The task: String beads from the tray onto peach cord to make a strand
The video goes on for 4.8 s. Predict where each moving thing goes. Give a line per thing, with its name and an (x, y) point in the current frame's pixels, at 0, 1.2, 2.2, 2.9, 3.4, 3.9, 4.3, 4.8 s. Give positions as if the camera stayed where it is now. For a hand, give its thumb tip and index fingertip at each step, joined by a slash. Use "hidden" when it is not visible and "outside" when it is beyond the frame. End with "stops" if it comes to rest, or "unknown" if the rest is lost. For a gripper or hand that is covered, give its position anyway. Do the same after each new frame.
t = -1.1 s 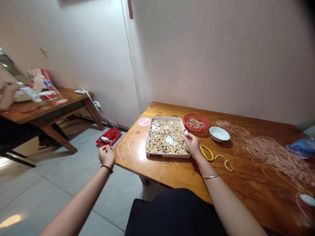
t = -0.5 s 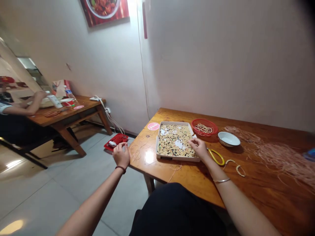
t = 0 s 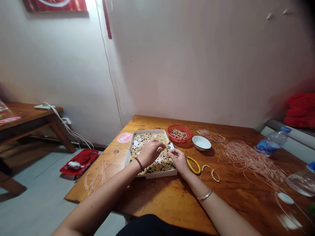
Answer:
left hand: (165, 150)/(166, 150) (166, 155)/(167, 153) (167, 157)/(166, 156) (164, 152)/(161, 153) (162, 155)/(161, 155) (166, 153)/(165, 154) (163, 150)/(163, 152) (160, 148)/(160, 151)
right hand: (169, 152)/(169, 156) (169, 155)/(168, 156) (168, 155)/(168, 157) (168, 152)/(168, 154) (169, 151)/(168, 154) (171, 151)/(169, 155) (174, 148)/(172, 152) (169, 152)/(168, 152)

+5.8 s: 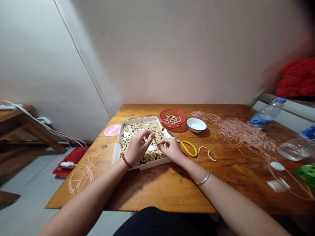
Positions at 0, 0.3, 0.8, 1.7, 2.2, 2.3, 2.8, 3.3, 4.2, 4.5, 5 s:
thin peach threading cord: (156, 140) (157, 141) (158, 141) (164, 137) (163, 138) (164, 138) (164, 139) (162, 137) (166, 135) (161, 136) (158, 134)
left hand: (153, 135)/(154, 137) (155, 138)/(157, 136) (158, 142)/(160, 141) (158, 143)/(161, 143) (159, 144)/(162, 141) (158, 144)/(162, 142) (157, 144)/(161, 142) (153, 140)/(160, 139) (152, 138)/(156, 136) (151, 137)/(155, 135) (150, 131)/(150, 127)
right hand: (158, 146)/(157, 146) (158, 145)/(157, 146) (158, 146)/(156, 144) (173, 129)/(169, 129) (169, 130)/(160, 128) (169, 130)/(160, 128) (168, 132)/(160, 130) (169, 131)/(160, 130) (171, 129)/(174, 139) (162, 139)/(162, 140) (162, 136)/(162, 141)

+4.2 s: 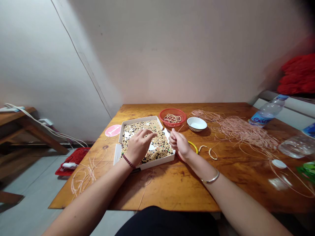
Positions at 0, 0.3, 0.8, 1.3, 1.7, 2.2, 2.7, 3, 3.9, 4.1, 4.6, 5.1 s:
thin peach threading cord: (166, 134) (161, 135) (158, 133) (158, 133) (157, 133) (158, 132) (156, 137) (155, 136) (158, 134) stops
left hand: (153, 137)/(157, 136) (151, 137)/(156, 135) (150, 131)/(150, 127) (148, 129)/(149, 130) (144, 126)/(144, 127) (148, 128)/(149, 130) (150, 129)/(151, 132) (150, 129)/(151, 132) (149, 129)/(149, 131) stops
right hand: (171, 129)/(175, 138) (162, 138)/(163, 140) (163, 136)/(162, 140) unknown

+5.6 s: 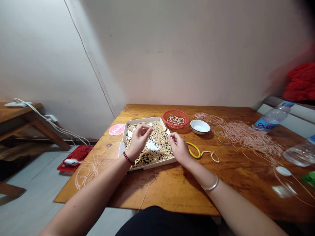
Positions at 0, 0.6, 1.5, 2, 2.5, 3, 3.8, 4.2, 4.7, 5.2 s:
left hand: (154, 129)/(151, 132) (153, 129)/(150, 132) (155, 131)/(150, 133) (153, 129)/(149, 132) (152, 128)/(149, 131) (152, 129)/(149, 130) (152, 128)/(149, 130) (149, 127)/(147, 130) (156, 132)/(154, 134) (159, 133)/(156, 136)
right hand: (169, 137)/(168, 139) (168, 138)/(168, 140) (167, 138)/(167, 141) (170, 136)/(168, 143) (170, 134)/(165, 140) (166, 137)/(167, 140) (167, 137)/(168, 140) (170, 133)/(163, 143) stops

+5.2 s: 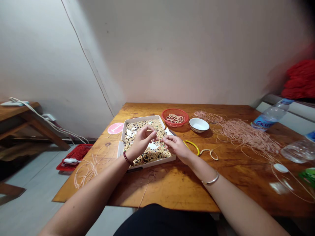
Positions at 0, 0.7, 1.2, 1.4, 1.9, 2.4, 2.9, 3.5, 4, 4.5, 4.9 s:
thin peach threading cord: (160, 136) (160, 135) (160, 134) (160, 133) (160, 131) (159, 130) (159, 131) (157, 131) (159, 129) (169, 130) (180, 127)
short strand of cream beads: (210, 153) (210, 153) (210, 153) (210, 153) (210, 153) (210, 154) (211, 157) (212, 159) (214, 156) (211, 153) (209, 151)
left hand: (157, 132)/(155, 134) (155, 131)/(153, 132) (154, 129)/(152, 131) (153, 128)/(150, 130) (149, 126)/(147, 128) (140, 124)/(140, 125) (141, 124)/(140, 126) (137, 122)/(138, 124) (137, 122)/(137, 124) (143, 123)/(142, 125) (151, 126)/(149, 127)
right hand: (163, 139)/(160, 142) (163, 138)/(163, 141) (166, 135)/(166, 142) (166, 136)/(166, 140) (169, 133)/(170, 137) (171, 133)/(172, 137) (173, 134)/(169, 135) (169, 134)/(170, 136) (175, 133)/(171, 131) (186, 129)/(183, 134) (202, 124)/(204, 132)

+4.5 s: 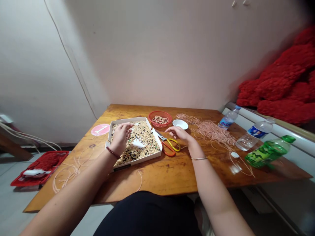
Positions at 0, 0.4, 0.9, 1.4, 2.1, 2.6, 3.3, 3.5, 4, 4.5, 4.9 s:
thin peach threading cord: (155, 129) (164, 126) (161, 129) (151, 133) (153, 135) (155, 147) (155, 144) (153, 151) (153, 149) (155, 145) (154, 140)
left hand: (131, 123)/(130, 125) (139, 126)/(137, 127) (142, 128)/(140, 128) (143, 131)/(141, 133) (147, 138)/(147, 141) (142, 138)/(143, 140) (141, 132)/(142, 133) (143, 139)/(144, 141) (151, 143)/(151, 145) (148, 141)/(152, 140) (146, 141)/(148, 140)
right hand: (170, 129)/(167, 133) (181, 123)/(183, 130) (175, 128)/(176, 133) (156, 134)/(157, 131) (158, 131)/(159, 129) (156, 136)/(148, 145) (156, 141)/(161, 148) (154, 144)/(152, 157) (148, 138)/(147, 149) (150, 138)/(151, 142) (153, 136)/(154, 138)

